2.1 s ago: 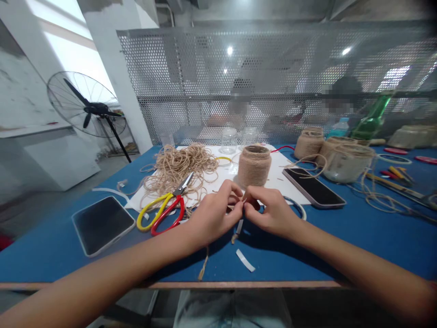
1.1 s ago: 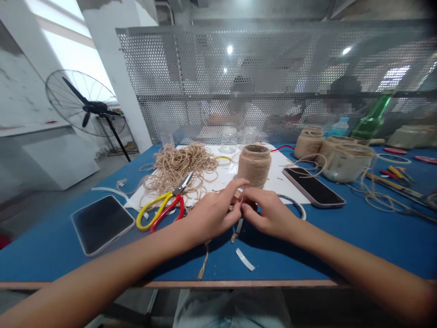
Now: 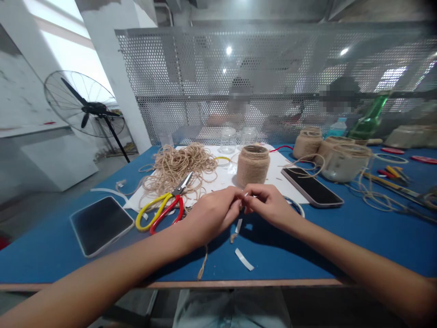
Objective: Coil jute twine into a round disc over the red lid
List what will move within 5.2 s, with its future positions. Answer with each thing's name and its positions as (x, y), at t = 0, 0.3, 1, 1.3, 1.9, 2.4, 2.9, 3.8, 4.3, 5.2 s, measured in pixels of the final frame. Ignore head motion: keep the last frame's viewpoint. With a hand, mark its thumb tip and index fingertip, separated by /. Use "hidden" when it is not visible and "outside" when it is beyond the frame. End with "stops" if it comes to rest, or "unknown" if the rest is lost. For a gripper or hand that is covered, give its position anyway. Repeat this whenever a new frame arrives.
left hand: (239, 203)/(243, 200) (240, 205)/(246, 202) (242, 201)/(246, 198) (242, 201)/(246, 199) (247, 198)/(248, 202) (243, 205)/(243, 209) (238, 207)/(239, 210) (240, 203)/(240, 206) stops
right hand: (245, 198)/(247, 208) (246, 200)/(248, 210) (245, 199)/(248, 210) (247, 200)/(251, 212) (248, 201)/(253, 215) (246, 207)/(252, 216) (243, 211)/(246, 214) (245, 208)/(250, 216) (246, 206)/(250, 215) (245, 204)/(245, 211)

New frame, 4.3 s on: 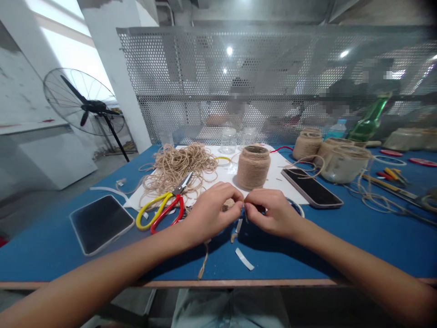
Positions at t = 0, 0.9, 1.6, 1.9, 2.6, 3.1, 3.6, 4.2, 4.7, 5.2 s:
white double-sided tape strip: hidden (242, 202) (241, 201) (242, 201) (242, 203) (242, 200) (239, 200) (238, 193) (238, 192) (243, 203)
left hand: (240, 204)/(242, 207) (240, 200)/(241, 205) (234, 193)/(236, 201) (239, 201)/(238, 203) (239, 201)/(237, 203) (240, 199)/(238, 203) (234, 195)/(234, 199) (234, 186)/(233, 190) (228, 186)/(228, 191) (238, 194)/(237, 200)
right hand: (247, 206)/(251, 215) (247, 204)/(246, 211) (247, 204)/(247, 209) (244, 204)/(243, 206) (245, 206)/(245, 206) (248, 208)/(245, 206) (246, 205)/(245, 208) (248, 202)/(248, 206) (249, 197)/(251, 207) (246, 195)/(245, 199)

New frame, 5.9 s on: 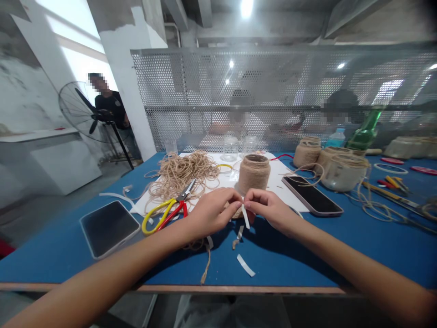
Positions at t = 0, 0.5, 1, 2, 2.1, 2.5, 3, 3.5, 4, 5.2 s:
jute twine disc on red lid: (236, 212) (236, 212) (236, 212) (236, 212) (236, 212) (236, 212) (236, 212) (236, 212) (236, 212) (228, 202)
left hand: (240, 203)/(241, 206) (239, 207)/(239, 210) (240, 206)/(237, 210) (238, 204)/(241, 208) (237, 204)/(241, 208) (236, 205)/(243, 204) (237, 207)/(247, 208) (235, 204)/(245, 207) (230, 198)/(234, 198) (213, 194)/(208, 197)
right hand: (244, 203)/(248, 208) (245, 200)/(249, 207) (242, 203)/(245, 209) (243, 203)/(245, 208) (244, 202)/(245, 208) (246, 201)/(247, 207) (246, 205)/(247, 211) (246, 212)/(247, 216) (250, 223)/(252, 224) (237, 216)/(231, 200)

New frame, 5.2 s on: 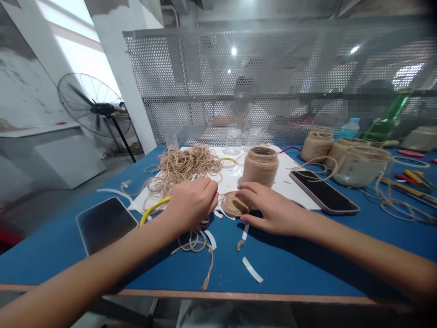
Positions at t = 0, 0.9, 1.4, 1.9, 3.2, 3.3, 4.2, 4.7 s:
jute twine disc on red lid: (234, 204) (235, 202) (236, 202) (238, 202) stops
left hand: (216, 192)/(210, 195) (219, 201)/(214, 204) (220, 204)/(216, 205) (223, 207)/(221, 207) (230, 210)/(228, 213) (232, 212)/(229, 214) (221, 196)/(219, 194) (225, 198)/(220, 199)
right hand: (243, 217)/(236, 199) (234, 216)/(226, 197) (232, 216)/(226, 200) (234, 216)/(228, 202) (236, 214)/(232, 203) (236, 213)/(231, 203) (235, 218)/(228, 201) (235, 218)/(230, 201)

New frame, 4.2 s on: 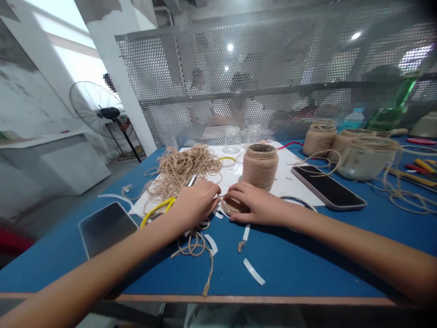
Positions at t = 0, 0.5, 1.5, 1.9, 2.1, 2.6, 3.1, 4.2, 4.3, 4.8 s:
left hand: (217, 198)/(216, 196) (222, 199)/(217, 201) (222, 201)/(217, 201) (224, 203)/(218, 204) (225, 203)/(221, 203) (226, 205)/(221, 205) (225, 205)/(221, 205) (232, 189)/(236, 191) stops
right hand: (232, 220)/(225, 202) (232, 220)/(227, 202) (232, 205)/(223, 199) (232, 205)/(230, 204) (232, 205)/(229, 203) (233, 205)/(225, 194) (243, 197)/(231, 190) (250, 201)/(241, 189) (250, 200)/(240, 191) (247, 207)/(239, 194)

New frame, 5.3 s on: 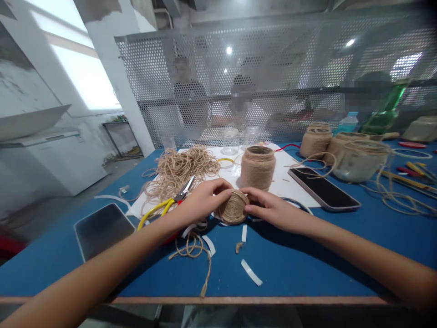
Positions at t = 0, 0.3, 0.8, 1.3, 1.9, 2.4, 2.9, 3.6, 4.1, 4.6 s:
jute twine disc on red lid: (232, 207) (233, 207) (233, 207) (235, 210) (240, 199) (240, 195) (245, 213) (251, 205) (252, 201) (247, 201)
left hand: (232, 192)/(235, 195) (233, 192)/(235, 195) (233, 191)/(237, 193) (235, 194)/(240, 196) (231, 184)/(236, 182) (232, 189)/(237, 188) (240, 199)/(242, 208) (242, 194)/(239, 207) (240, 188)/(247, 197) (235, 186)/(241, 183)
right hand: (245, 208)/(233, 195) (245, 204)/(233, 199) (245, 206)/(236, 201) (245, 205)/(237, 203) (252, 190)/(250, 194) (253, 188)/(250, 191) (251, 187)/(251, 201) (256, 181)/(256, 194) (258, 177)/(257, 190) (256, 178)/(252, 192)

